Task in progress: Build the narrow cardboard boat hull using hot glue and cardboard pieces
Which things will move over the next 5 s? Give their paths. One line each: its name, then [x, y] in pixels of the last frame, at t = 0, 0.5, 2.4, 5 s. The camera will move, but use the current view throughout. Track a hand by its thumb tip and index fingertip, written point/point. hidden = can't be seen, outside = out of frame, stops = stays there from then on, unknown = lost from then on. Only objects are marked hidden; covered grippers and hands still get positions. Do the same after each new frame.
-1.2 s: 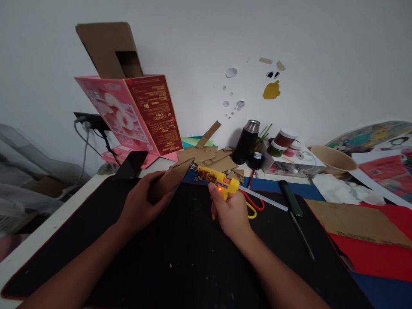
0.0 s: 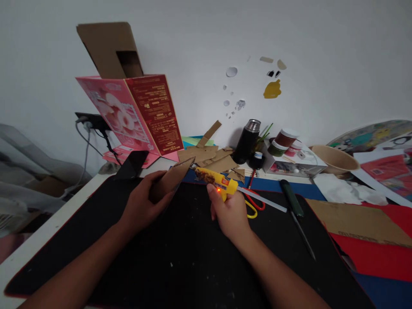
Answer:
narrow cardboard boat hull: [170, 180] [170, 180] [170, 181] [159, 172]
left hand: [171, 190]/[166, 173] [171, 191]/[166, 173] [172, 191]/[167, 173] [164, 182]/[156, 167]
right hand: [207, 184]/[214, 211] [207, 185]/[207, 201] [209, 184]/[215, 207] [205, 187]/[203, 198]

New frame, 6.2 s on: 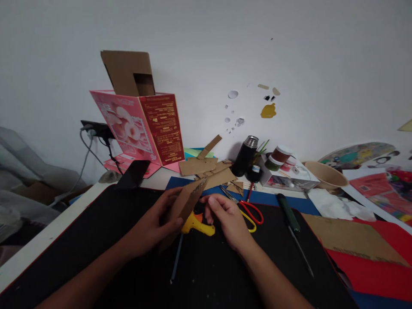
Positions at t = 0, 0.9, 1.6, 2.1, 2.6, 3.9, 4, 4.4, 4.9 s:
narrow cardboard boat hull: [182, 210] [181, 244] [183, 246] [184, 247] stops
left hand: [184, 218]/[186, 191] [188, 228]/[193, 203] [189, 230]/[196, 204] stops
right hand: [208, 197]/[201, 204] [203, 202]/[202, 219] [205, 202]/[206, 222] stops

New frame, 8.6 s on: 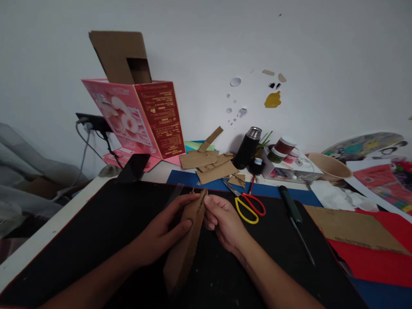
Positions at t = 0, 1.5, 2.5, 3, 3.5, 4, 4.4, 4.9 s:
narrow cardboard boat hull: [185, 241] [185, 241] [193, 238] [204, 233] [198, 221] [196, 211] [197, 203] [196, 203]
left hand: [191, 221]/[198, 197] [190, 218]/[198, 197] [198, 211]/[202, 192] [214, 199]/[215, 186] [214, 191]/[211, 180] [209, 195]/[208, 183] [212, 194]/[211, 182] [210, 199]/[209, 188]
right hand: [206, 195]/[211, 214] [205, 194]/[209, 212] [214, 191]/[211, 205] [225, 183]/[220, 197] [224, 184]/[218, 199] [221, 185]/[217, 195] [224, 184]/[220, 193] [219, 187]/[217, 197]

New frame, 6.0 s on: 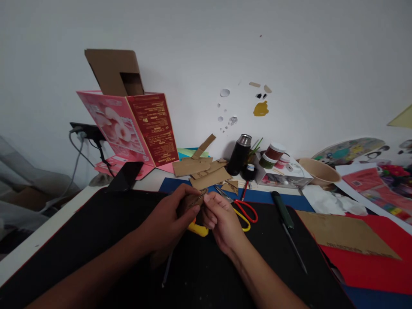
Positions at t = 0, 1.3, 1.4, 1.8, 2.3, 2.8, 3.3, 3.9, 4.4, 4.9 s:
narrow cardboard boat hull: [185, 213] [184, 212] [185, 212] [186, 211] [186, 211] [186, 211] [179, 230] [178, 232] stops

